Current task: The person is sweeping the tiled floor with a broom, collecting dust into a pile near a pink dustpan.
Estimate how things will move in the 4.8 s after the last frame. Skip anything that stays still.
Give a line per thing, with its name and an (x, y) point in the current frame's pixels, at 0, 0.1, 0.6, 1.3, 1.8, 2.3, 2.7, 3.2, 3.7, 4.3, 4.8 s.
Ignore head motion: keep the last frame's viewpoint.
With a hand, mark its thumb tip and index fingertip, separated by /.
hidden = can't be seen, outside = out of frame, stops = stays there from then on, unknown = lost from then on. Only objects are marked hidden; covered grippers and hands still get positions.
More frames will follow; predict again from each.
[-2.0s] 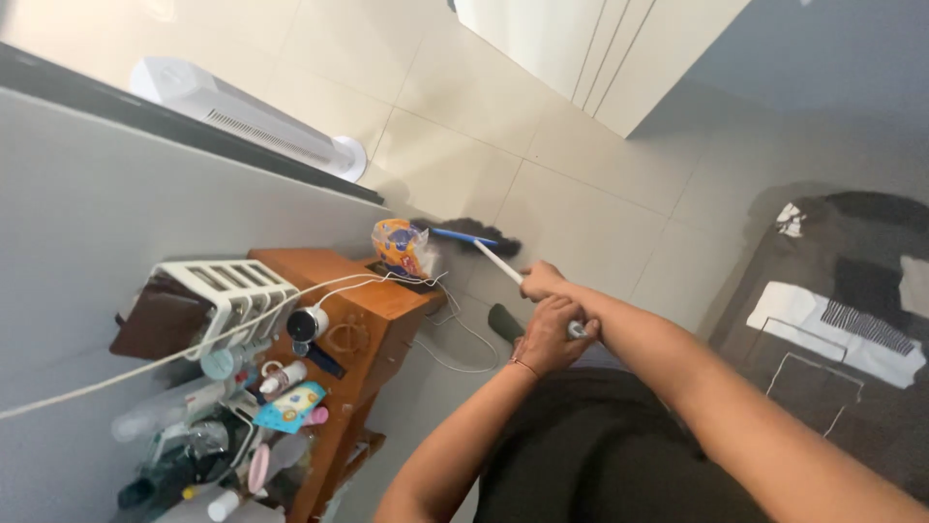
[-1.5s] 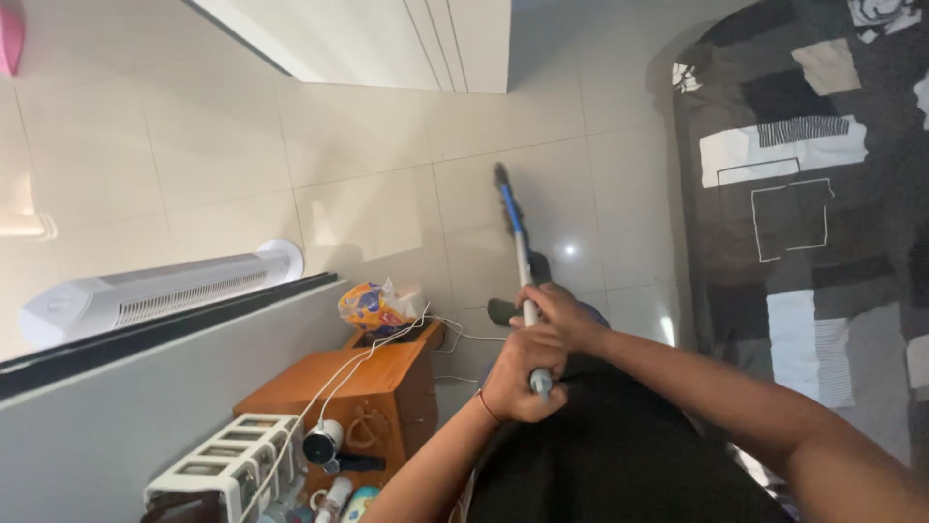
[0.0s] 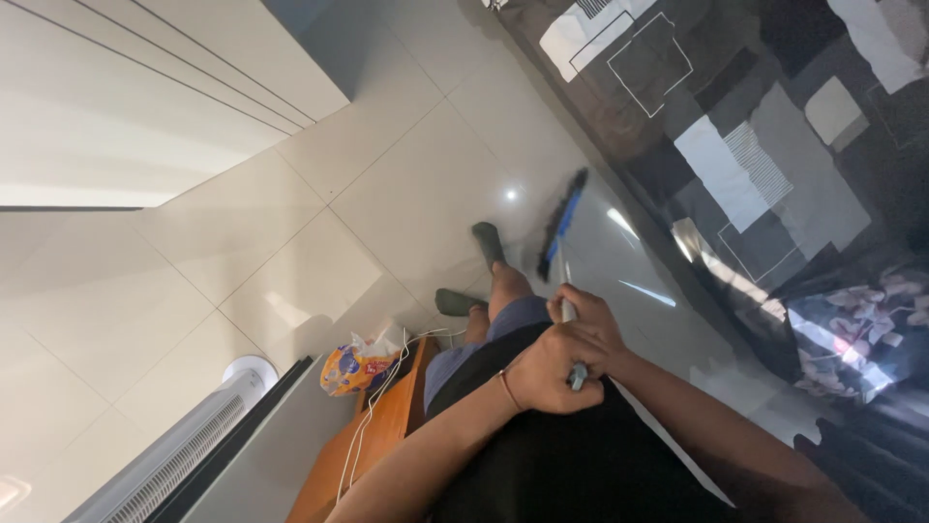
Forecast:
blue broom with white handle: (565, 273) (603, 280) (603, 206) (570, 196) (516, 195) (332, 270) (361, 253) (192, 330) (62, 288) (125, 205) outside
left hand: (593, 382)/(580, 376) (617, 361)/(612, 353) (583, 231)/(583, 225) (612, 288)/(599, 290) (561, 269)/(555, 274) (456, 294)/(449, 299) (377, 339)/(375, 339) (202, 399)/(200, 407) (132, 288)/(117, 306) (66, 257)/(71, 260) (1, 334)/(7, 350)
right hand: (548, 314)/(560, 307) (579, 309)/(585, 307) (551, 226)/(561, 219) (559, 261)/(566, 246) (514, 254)/(514, 241) (374, 299)/(375, 293) (386, 292)/(393, 281) (243, 367)/(247, 357) (164, 306)/(163, 300) (196, 247)/(189, 234) (71, 341)/(69, 336)

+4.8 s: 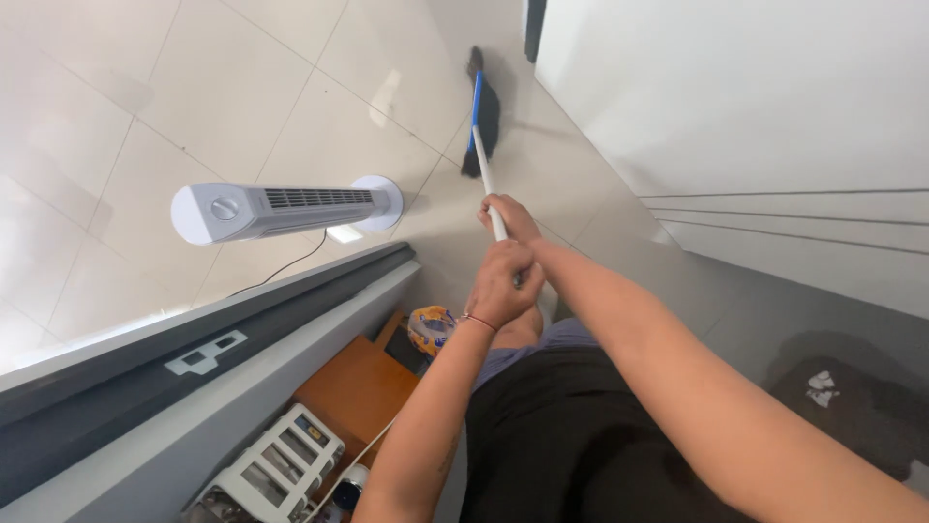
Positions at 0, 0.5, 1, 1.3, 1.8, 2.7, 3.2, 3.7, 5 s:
blue broom with white handle: (485, 171) (468, 202) (349, 86) (360, 77) (427, 222) (478, 276) (385, 105) (319, 36) outside
left hand: (537, 266)/(523, 276) (465, 262)/(461, 267) (440, 141)/(435, 151) (517, 38)/(499, 67) (533, 78)/(527, 98) (580, 171)/(577, 195) outside/(453, 6) outside outside
right hand: (483, 217)/(486, 212) (466, 239)/(475, 234) (391, 142)/(394, 135) (437, 120)/(439, 117) (500, 211)/(495, 213) (526, 260)/(525, 261) (434, 98)/(427, 101) (420, 36)/(415, 40) outside

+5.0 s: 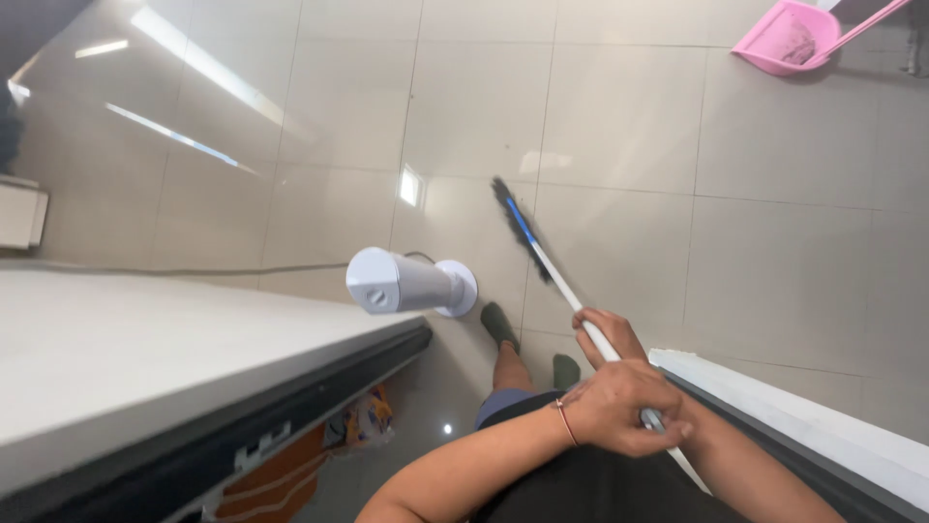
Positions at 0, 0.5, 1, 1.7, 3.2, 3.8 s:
blue broom with white handle: (559, 279) (621, 308) (469, 180) (714, 159) (578, 70) outside
left hand: (680, 429)/(653, 424) (580, 290)/(578, 293) (505, 234)/(494, 242) (729, 188)/(709, 191) (536, 42)/(532, 49) outside
right hand: (577, 334)/(576, 325) (575, 305)/(583, 306) (460, 225)/(466, 223) (662, 214)/(676, 213) (532, 110)/(542, 110) (506, 11)/(507, 5)

